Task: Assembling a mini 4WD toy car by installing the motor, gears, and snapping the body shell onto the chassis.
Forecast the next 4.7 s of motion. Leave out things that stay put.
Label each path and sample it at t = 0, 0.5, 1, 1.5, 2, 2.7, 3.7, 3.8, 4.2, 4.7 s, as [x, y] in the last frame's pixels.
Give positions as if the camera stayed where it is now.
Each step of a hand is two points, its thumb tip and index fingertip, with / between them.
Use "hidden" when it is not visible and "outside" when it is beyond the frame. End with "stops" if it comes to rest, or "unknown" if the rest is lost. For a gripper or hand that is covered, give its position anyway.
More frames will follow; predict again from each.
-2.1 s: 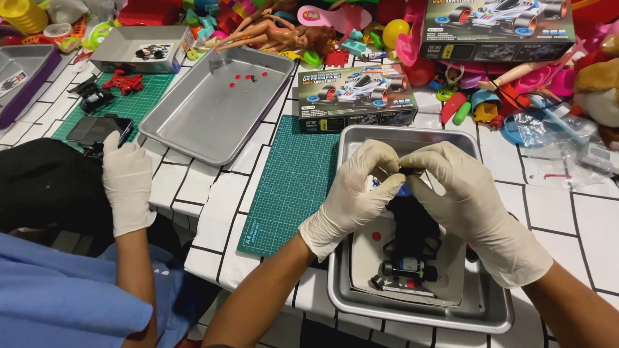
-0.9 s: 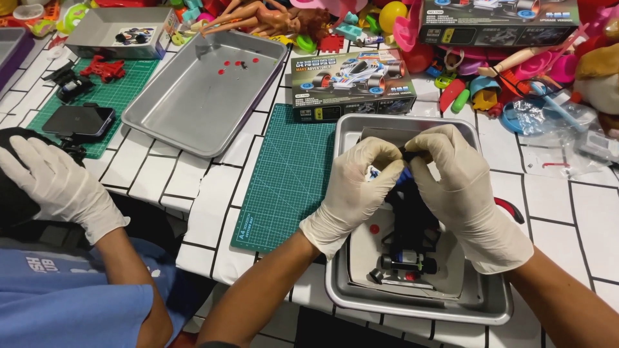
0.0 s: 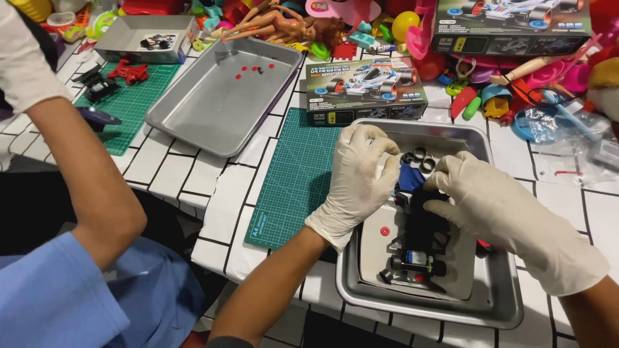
black toy car chassis: [420, 235] [428, 237] [481, 199] [465, 174] [461, 171] [457, 157] [415, 118] [416, 119] [430, 127] [432, 125]
small silver motor: [417, 258] [421, 257] hidden hidden hidden hidden [409, 148] [409, 150] [429, 156] [428, 154]
black wheel with axle: [438, 268] [444, 266] hidden hidden hidden hidden [449, 169] [451, 167] hidden hidden
left hand: [394, 155]/[395, 155] [404, 157]/[402, 155] [442, 212]/[441, 170] [433, 195]/[428, 148] [441, 189]/[439, 162] [435, 183]/[435, 148] [407, 141]/[391, 115] [407, 143]/[392, 118] [425, 150]/[423, 125] [428, 155]/[428, 135]
right hand: [432, 208]/[426, 188] [434, 204]/[446, 199] [477, 160]/[489, 147] [435, 167]/[447, 153] [437, 164]/[444, 161] [442, 151]/[451, 149] [454, 174]/[465, 176] [448, 165]/[448, 160] [441, 160]/[442, 147] [444, 160]/[449, 146]

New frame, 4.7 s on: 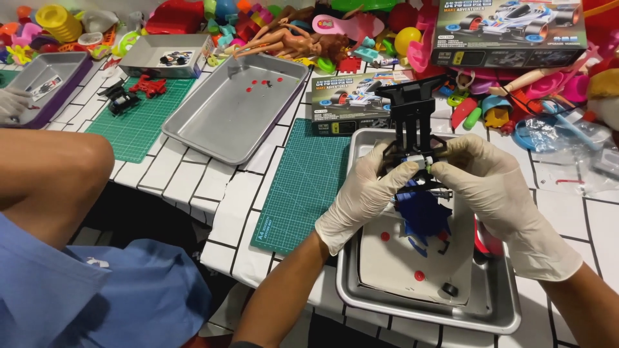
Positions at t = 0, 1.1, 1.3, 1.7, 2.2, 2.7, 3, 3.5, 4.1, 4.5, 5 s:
black toy car chassis: [413, 135] [454, 129] [453, 131] [452, 132] [437, 138] [442, 135] [449, 134] [459, 133] stops
small silver motor: [416, 162] [428, 162] [427, 160] [425, 163] [422, 163] [421, 163] [422, 163] [426, 162] stops
left hand: [416, 163]/[418, 144] [423, 176]/[417, 148] [425, 171]/[418, 151] [410, 174]/[412, 158] [399, 176]/[402, 170] [399, 175]/[402, 158] [402, 175]/[405, 167] [402, 173]/[402, 163] [404, 173]/[406, 160] [399, 169]/[405, 156] [407, 170]/[411, 157]
right hand: [435, 169]/[439, 155] [430, 167]/[429, 169] [432, 167]/[429, 170] [432, 167]/[429, 166] [429, 164]/[429, 162] [430, 165]/[431, 163] [429, 166]/[432, 166] [434, 163]/[434, 156] [435, 162]/[434, 154] [428, 160]/[432, 154] [431, 161]/[437, 165]

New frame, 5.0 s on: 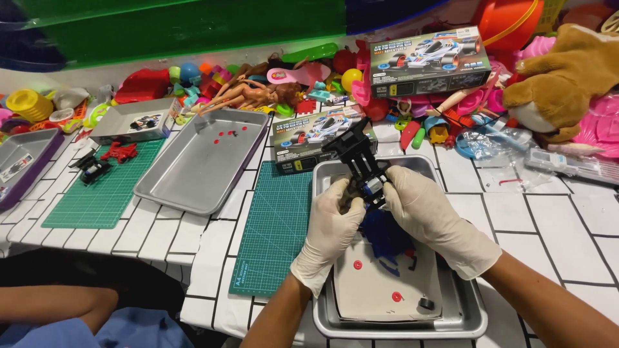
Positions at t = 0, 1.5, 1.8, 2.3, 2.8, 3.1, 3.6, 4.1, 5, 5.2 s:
black toy car chassis: [363, 166] [345, 196] [358, 196] [371, 213] [382, 246] stops
small silver motor: [373, 186] hidden hidden [382, 225] [390, 247] stops
black wheel with axle: hidden hidden hidden [403, 207] hidden hidden hidden [388, 214] stops
left hand: [359, 197]/[361, 185] [360, 190]/[349, 200] [370, 198]/[357, 204] [305, 183]/[315, 201] [339, 194]/[342, 200] [382, 227]/[387, 210] [388, 222]/[383, 216] [391, 220]/[385, 213] [386, 218]/[378, 215] [385, 217]/[379, 212]
right hand: [382, 185]/[388, 187] [391, 217]/[392, 189] [393, 213]/[392, 197] [403, 214]/[410, 223] [408, 209]/[398, 205] [400, 205]/[386, 173] [393, 203]/[368, 189] [394, 214]/[388, 204] [393, 213]/[390, 209] [393, 212]/[392, 208]

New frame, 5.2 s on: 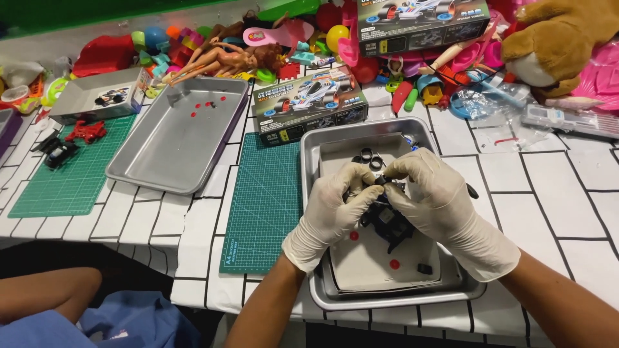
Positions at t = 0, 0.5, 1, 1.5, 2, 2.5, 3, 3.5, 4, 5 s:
black wheel with axle: [381, 181] [381, 178] [381, 177] [401, 161] [374, 162] [426, 178] [411, 172] [396, 165] [390, 171] [400, 183]
left hand: [381, 185]/[374, 181] [379, 183]/[372, 178] [376, 183]/[374, 181] [351, 174]/[356, 165] [355, 182]/[363, 158] [294, 178]/[313, 167] [356, 171]/[351, 142] [390, 173]/[388, 156] [388, 174]/[382, 171] [344, 171]/[334, 167]
right hand: [389, 179]/[387, 175] [385, 176]/[387, 172] [390, 176]/[387, 172] [414, 163]/[400, 153] [383, 188]/[379, 160] [433, 183]/[425, 181] [399, 168]/[397, 153] [397, 165]/[395, 156] [397, 170]/[392, 163] [404, 168]/[389, 149]

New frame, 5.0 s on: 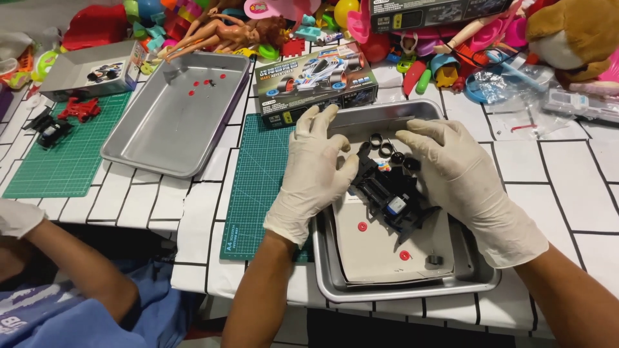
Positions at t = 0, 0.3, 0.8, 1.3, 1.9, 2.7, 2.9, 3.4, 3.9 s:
black toy car chassis: [388, 193] [387, 192] [393, 166] [382, 148] [387, 154] [378, 146] [382, 167] [388, 184] [381, 191]
small silver motor: [396, 205] [394, 205] hidden hidden hidden [419, 154] [448, 131] [418, 150] [385, 157]
left hand: [353, 157]/[343, 153] [357, 161]/[349, 157] [377, 154]/[369, 114] [391, 163]/[393, 152] [399, 169]/[396, 147] [381, 154]/[379, 141] [389, 170]/[373, 158] [387, 160]/[365, 146] [394, 167]/[393, 148]
right hand: [418, 156]/[404, 135] [395, 177]/[393, 168] [409, 165]/[404, 157] [405, 166]/[409, 141] [400, 168]/[410, 134] [415, 155]/[429, 140] [443, 134]/[458, 124] [415, 155]/[424, 141] [446, 161]/[439, 145]

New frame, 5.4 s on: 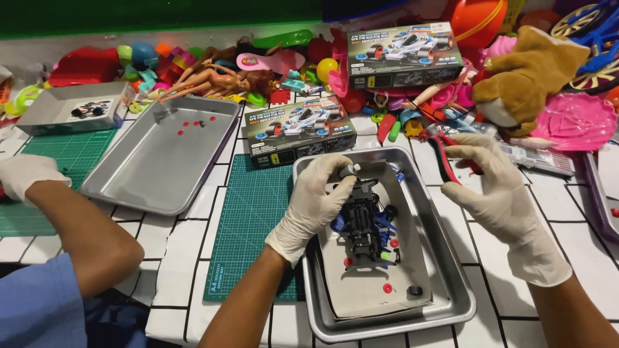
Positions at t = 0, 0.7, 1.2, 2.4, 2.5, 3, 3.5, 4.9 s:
small silver motor: [348, 170] [354, 174] [360, 184] [376, 203] [377, 201] [372, 210] hidden [372, 217]
red-handled pliers: [445, 155] [392, 193] [392, 198] [409, 220] [410, 220] [397, 231] [396, 235] [409, 241]
left hand: [353, 178]/[351, 166] [358, 180]/[359, 165] [364, 186]/[365, 180] [387, 209]/[389, 207] [387, 207]/[391, 205] [383, 212]/[385, 212] [388, 216]/[388, 216] [384, 223]/[391, 215]
right hand: [441, 189]/[443, 160] [416, 230]/[401, 198] [410, 232]/[397, 190] [398, 235]/[395, 205] [398, 235]/[394, 205] [390, 244]/[385, 214] [390, 250]/[385, 216] [408, 252]/[395, 213]

